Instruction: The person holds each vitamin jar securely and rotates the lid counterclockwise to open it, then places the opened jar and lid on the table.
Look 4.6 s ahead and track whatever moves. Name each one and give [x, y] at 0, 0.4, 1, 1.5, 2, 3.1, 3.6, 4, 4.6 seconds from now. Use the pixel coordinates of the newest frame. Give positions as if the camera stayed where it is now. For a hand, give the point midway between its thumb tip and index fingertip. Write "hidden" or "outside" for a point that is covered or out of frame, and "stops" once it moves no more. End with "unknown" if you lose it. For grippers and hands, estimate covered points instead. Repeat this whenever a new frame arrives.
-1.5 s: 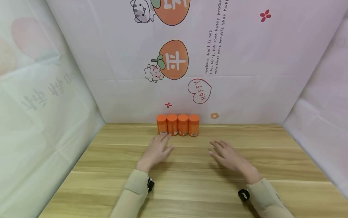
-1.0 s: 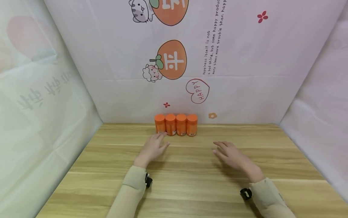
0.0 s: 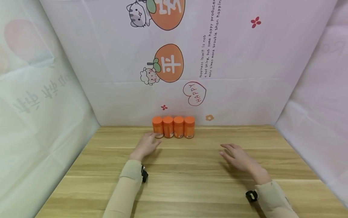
orange vitamin jar: [158, 129] [158, 129] [158, 129] [158, 129] [158, 130] [158, 130] [157, 134] [157, 135] [158, 137]
orange jar lid: [157, 121] [157, 121] [157, 121] [157, 120] [157, 121] [157, 122] [158, 125] [158, 126] [160, 127]
right hand: [225, 148] [227, 148] [233, 147] [236, 147] [238, 147] [238, 148] [236, 148] [233, 148] [227, 147]

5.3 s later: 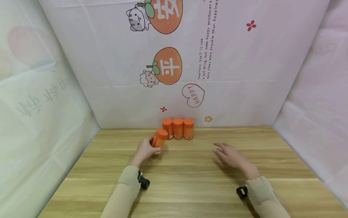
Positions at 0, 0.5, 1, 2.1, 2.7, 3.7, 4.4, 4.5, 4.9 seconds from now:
orange vitamin jar: [159, 142] [163, 143] [168, 145] [178, 147] [182, 149] [184, 152] stops
orange jar lid: [162, 133] [167, 135] [173, 137] [185, 140] [190, 144] [193, 147] [194, 150] stops
left hand: [162, 145] [166, 146] [172, 147] [182, 150] [186, 152] [188, 156] stops
right hand: [217, 147] [214, 146] [210, 147] [205, 145] [202, 144] [195, 145] [193, 148] stops

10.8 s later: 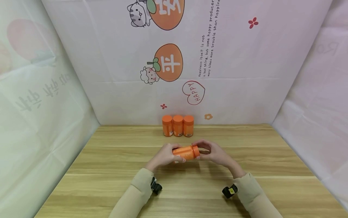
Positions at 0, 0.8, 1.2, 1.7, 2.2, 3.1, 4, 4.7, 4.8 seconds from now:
right hand: [198, 152] [198, 147] [199, 143] [198, 146] [198, 147] [198, 149] [200, 152] [200, 146] [200, 146]

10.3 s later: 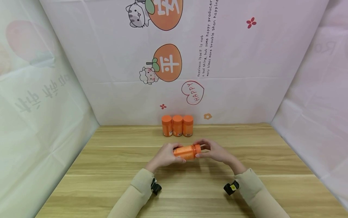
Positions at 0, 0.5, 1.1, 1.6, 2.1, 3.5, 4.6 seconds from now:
orange vitamin jar: [184, 153] [184, 152] [183, 149] [181, 147] [177, 145] [165, 139] [157, 136]
orange jar lid: [198, 150] [199, 148] [199, 147] [201, 145] [203, 144] [210, 141] [215, 140]
left hand: [189, 155] [189, 154] [187, 152] [185, 150] [182, 147] [169, 140] [161, 136]
right hand: [198, 150] [199, 148] [201, 147] [203, 144] [206, 143] [211, 140] [216, 138]

